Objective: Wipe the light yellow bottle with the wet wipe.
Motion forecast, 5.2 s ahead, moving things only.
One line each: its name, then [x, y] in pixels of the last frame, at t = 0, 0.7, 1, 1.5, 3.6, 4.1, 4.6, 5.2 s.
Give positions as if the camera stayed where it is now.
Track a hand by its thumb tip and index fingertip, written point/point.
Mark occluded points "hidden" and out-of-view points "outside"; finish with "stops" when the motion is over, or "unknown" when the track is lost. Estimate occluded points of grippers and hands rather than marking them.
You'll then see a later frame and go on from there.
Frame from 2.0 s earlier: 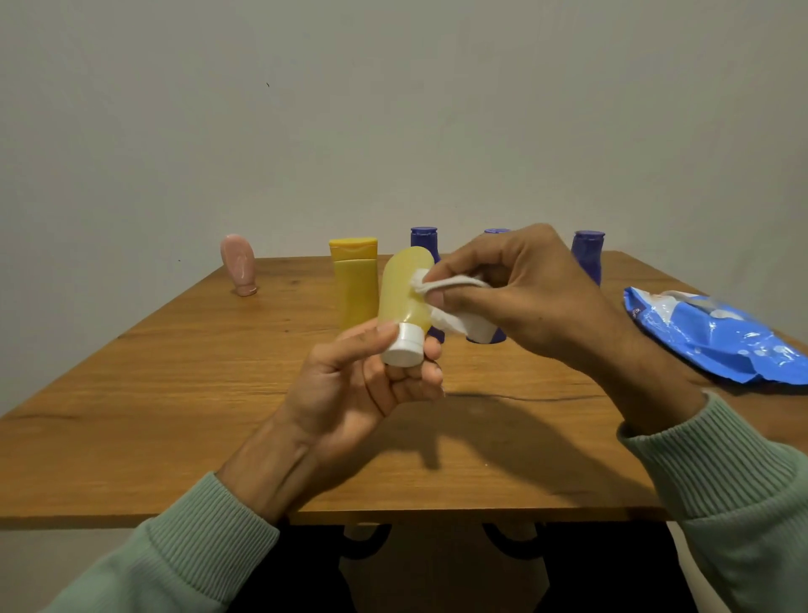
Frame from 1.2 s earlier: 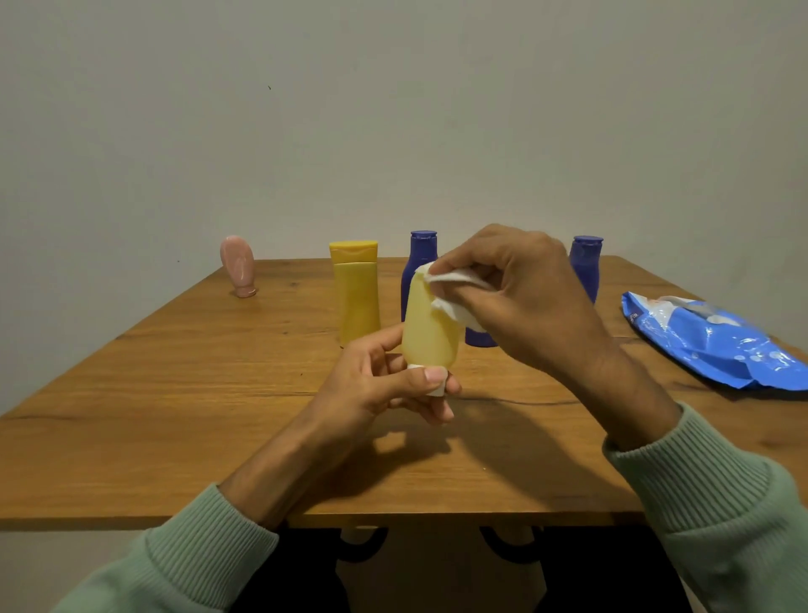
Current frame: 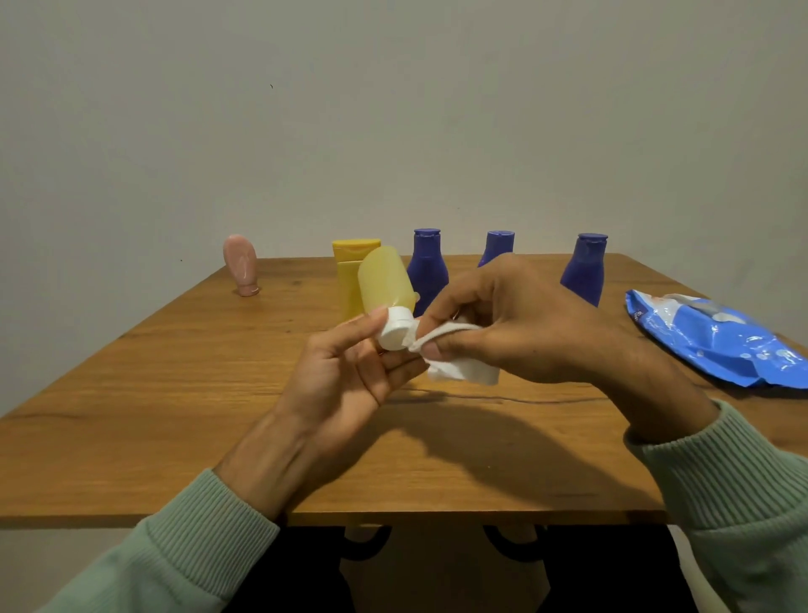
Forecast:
light yellow bottle with white cap: [389, 294] [378, 286] [383, 286] [386, 289] [368, 320] [383, 324] [426, 363] [311, 298]
white wet wipe: [454, 356] [453, 347] [446, 343] [437, 349] [423, 323] [424, 345] [435, 302] [437, 343]
left hand: [390, 312]/[413, 308] [388, 314]/[409, 306] [386, 304]/[406, 301] [399, 306]/[410, 298] [368, 305]/[396, 321] [385, 342]/[414, 340] [446, 384]/[458, 368] [333, 324]/[353, 296]
right hand: [423, 344]/[410, 330] [423, 331]/[414, 319] [414, 319]/[408, 307] [408, 331]/[401, 319] [409, 303]/[408, 285] [397, 320]/[392, 303] [422, 280]/[422, 259] [417, 325]/[411, 310]

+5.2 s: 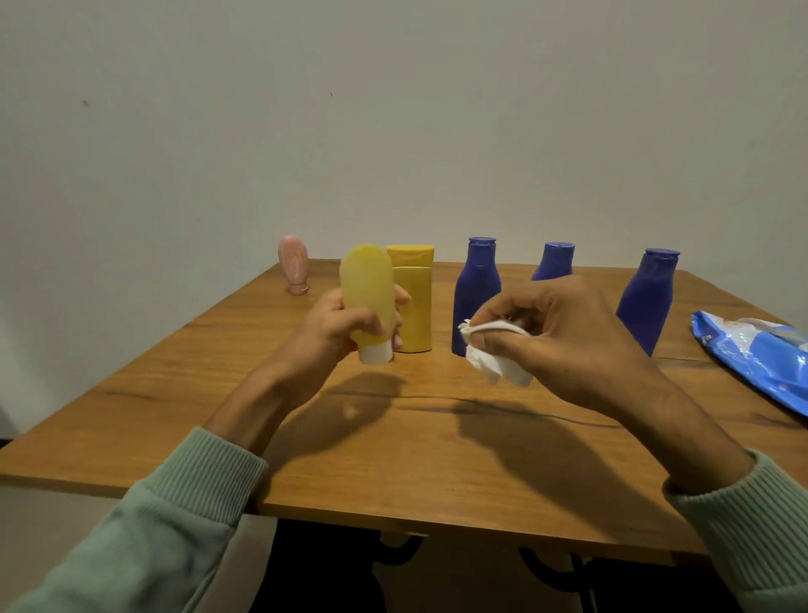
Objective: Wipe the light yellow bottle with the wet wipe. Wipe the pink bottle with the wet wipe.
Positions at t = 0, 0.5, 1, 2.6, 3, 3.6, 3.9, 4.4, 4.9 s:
light yellow bottle with white cap: [369, 301] [346, 304] [347, 311] [339, 306] stops
white wet wipe: [491, 354] [395, 354] [382, 367] [278, 369] [232, 319] [252, 307] [246, 308] [257, 323] [426, 326]
pink bottle: [294, 264] [294, 264] [294, 264] [294, 264] [294, 264] [290, 260] [275, 261] [254, 248] [356, 302]
left hand: [387, 328]/[406, 301] [365, 328]/[354, 296] [363, 335]/[357, 305] [284, 313]/[270, 286] unknown
right hand: [472, 334]/[466, 319] [379, 334]/[382, 329] [365, 352]/[367, 349] [275, 359]/[264, 350] [230, 312]/[225, 307] [248, 299]/[243, 293] [247, 299]/[242, 293] [244, 298]/[254, 292] [419, 300]/[431, 281]

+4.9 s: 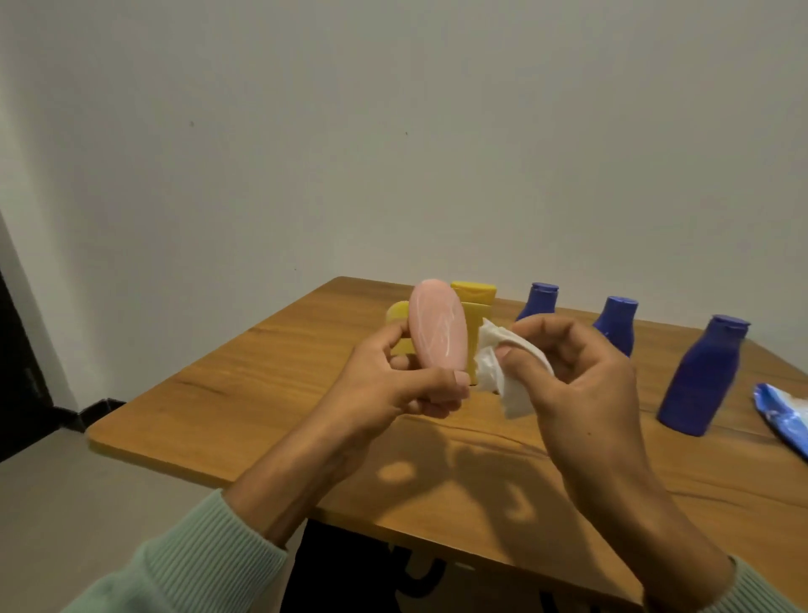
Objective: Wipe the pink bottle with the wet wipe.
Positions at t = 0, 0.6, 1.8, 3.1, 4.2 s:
white wet wipe: [504, 367] [530, 395] [519, 408] [522, 394] [575, 379]
pink bottle: [438, 335] [496, 372] [531, 391] [526, 400] [541, 401]
left hand: [470, 384]/[443, 325] [492, 390]/[516, 376] [525, 454]/[532, 411] [522, 440]/[528, 397] [534, 443]/[546, 402]
right hand: [500, 341]/[513, 325] [513, 372]/[520, 358] [505, 408]/[495, 381] [515, 400]/[504, 367] [559, 362]/[556, 340]

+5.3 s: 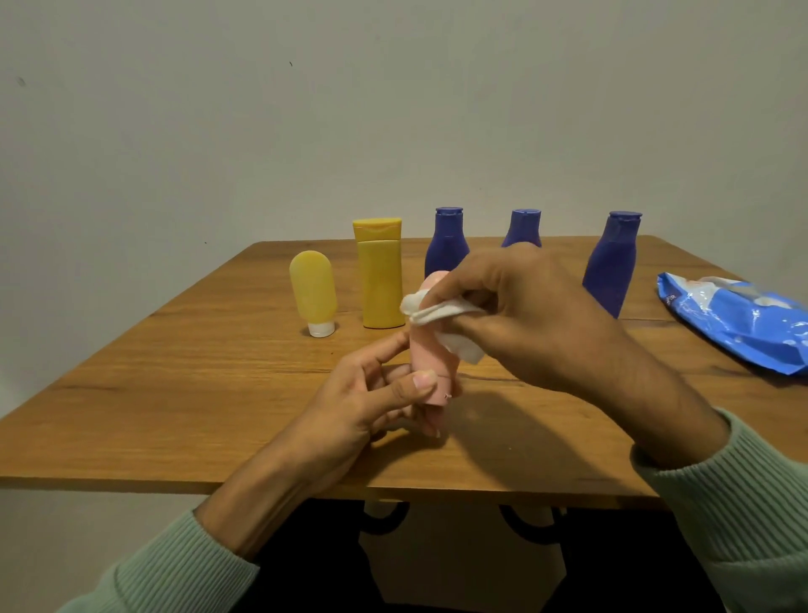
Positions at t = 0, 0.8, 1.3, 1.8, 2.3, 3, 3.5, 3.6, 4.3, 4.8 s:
white wet wipe: [442, 319] [409, 332] [423, 315] [441, 322] [444, 339] [463, 298] [466, 281] [461, 285] [455, 295] [425, 347]
pink bottle: [434, 339] [422, 328] [427, 336] [407, 315] [402, 311] [423, 324] [449, 344] [442, 339] [443, 341] [429, 326]
left hand: [437, 383]/[448, 328] [438, 386]/[436, 331] [441, 386]/[437, 328] [415, 357]/[428, 316] [409, 345]/[430, 319] [434, 364]/[435, 320] [446, 394]/[451, 333] [441, 388]/[449, 331] [442, 389]/[449, 332] [441, 387]/[446, 340]
right hand: [435, 311]/[414, 286] [405, 363]/[390, 326] [417, 331]/[406, 301] [424, 316]/[414, 292] [429, 334]/[415, 315] [442, 291]/[438, 269] [457, 264]/[446, 242] [451, 277]/[442, 249] [449, 285]/[436, 257] [417, 354]/[394, 329]

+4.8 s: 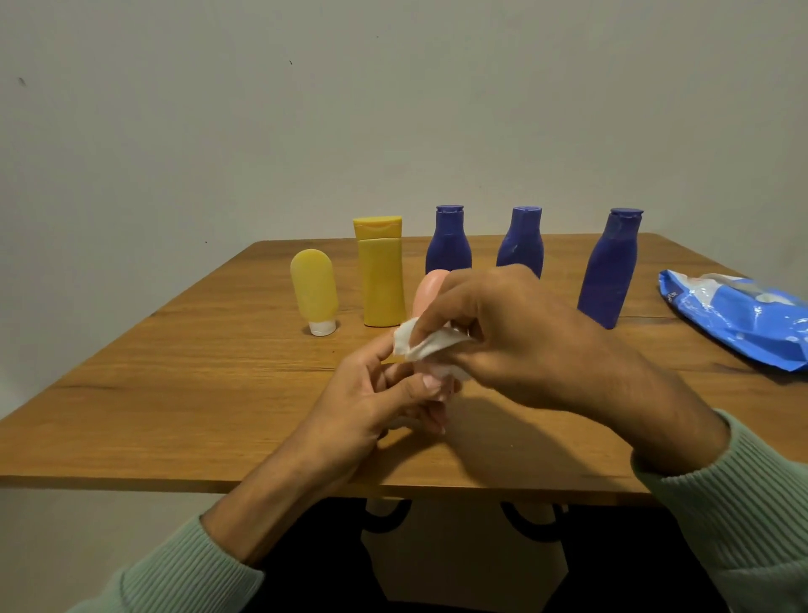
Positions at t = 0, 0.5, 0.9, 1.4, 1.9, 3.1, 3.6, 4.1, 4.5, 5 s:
white wet wipe: [427, 345] [448, 301] [446, 348] [432, 366] [417, 342] [427, 340] [470, 345] [461, 345] [454, 341] [451, 311]
pink bottle: [431, 324] [422, 322] [414, 307] [382, 301] [390, 301] [412, 317] stops
left hand: [443, 385]/[448, 338] [427, 366]/[437, 320] [423, 358]/[427, 320] [408, 341]/[390, 298] [422, 367]/[406, 306] [425, 371]/[437, 328] [397, 340]/[433, 322] [407, 358]/[447, 328] [427, 357]/[441, 320] [431, 361]/[443, 329]
right hand: [418, 351]/[395, 327] [432, 295]/[422, 273] [423, 345]/[410, 329] [403, 357]/[390, 343] [399, 345]/[388, 318] [411, 331]/[399, 308] [452, 339]/[435, 319] [440, 340]/[427, 322] [437, 331]/[424, 315] [437, 296]/[428, 276]

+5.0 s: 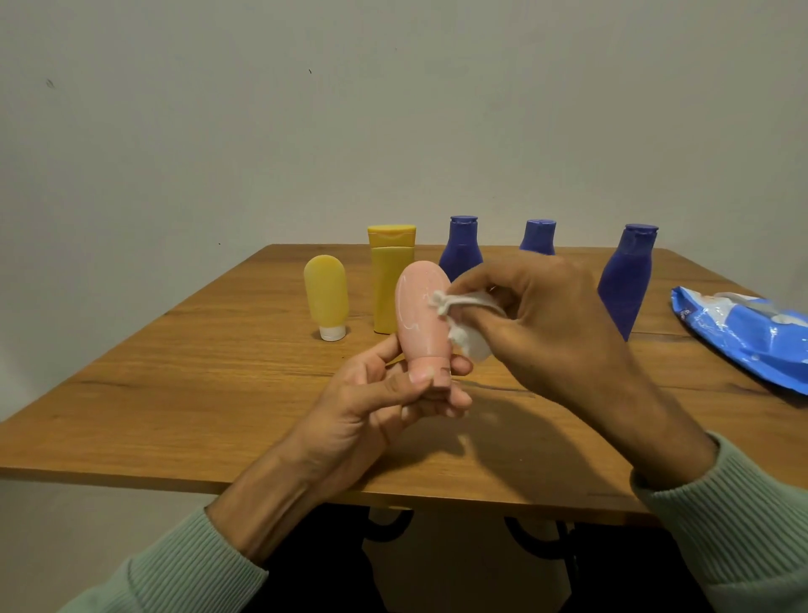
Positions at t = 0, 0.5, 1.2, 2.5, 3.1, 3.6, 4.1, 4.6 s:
white wet wipe: [465, 322] [459, 348] [443, 354] [454, 329] [467, 336] [476, 310] [442, 343] [435, 347]
pink bottle: [423, 324] [420, 321] [419, 317] [430, 332] [425, 331] [441, 345] [442, 363] [436, 354]
left hand: [444, 372]/[456, 339] [432, 367]/[451, 335] [449, 387]/[436, 325] [445, 399]/[453, 339] [438, 378]/[456, 339] [456, 394]/[467, 353] [462, 407]/[468, 368] [454, 403]/[463, 365]
right hand: [451, 307]/[442, 286] [440, 331]/[433, 312] [424, 339]/[417, 318] [437, 315]/[436, 291] [443, 321]/[440, 301] [458, 290]/[454, 270] [427, 332]/[413, 310] [420, 342]/[406, 321]

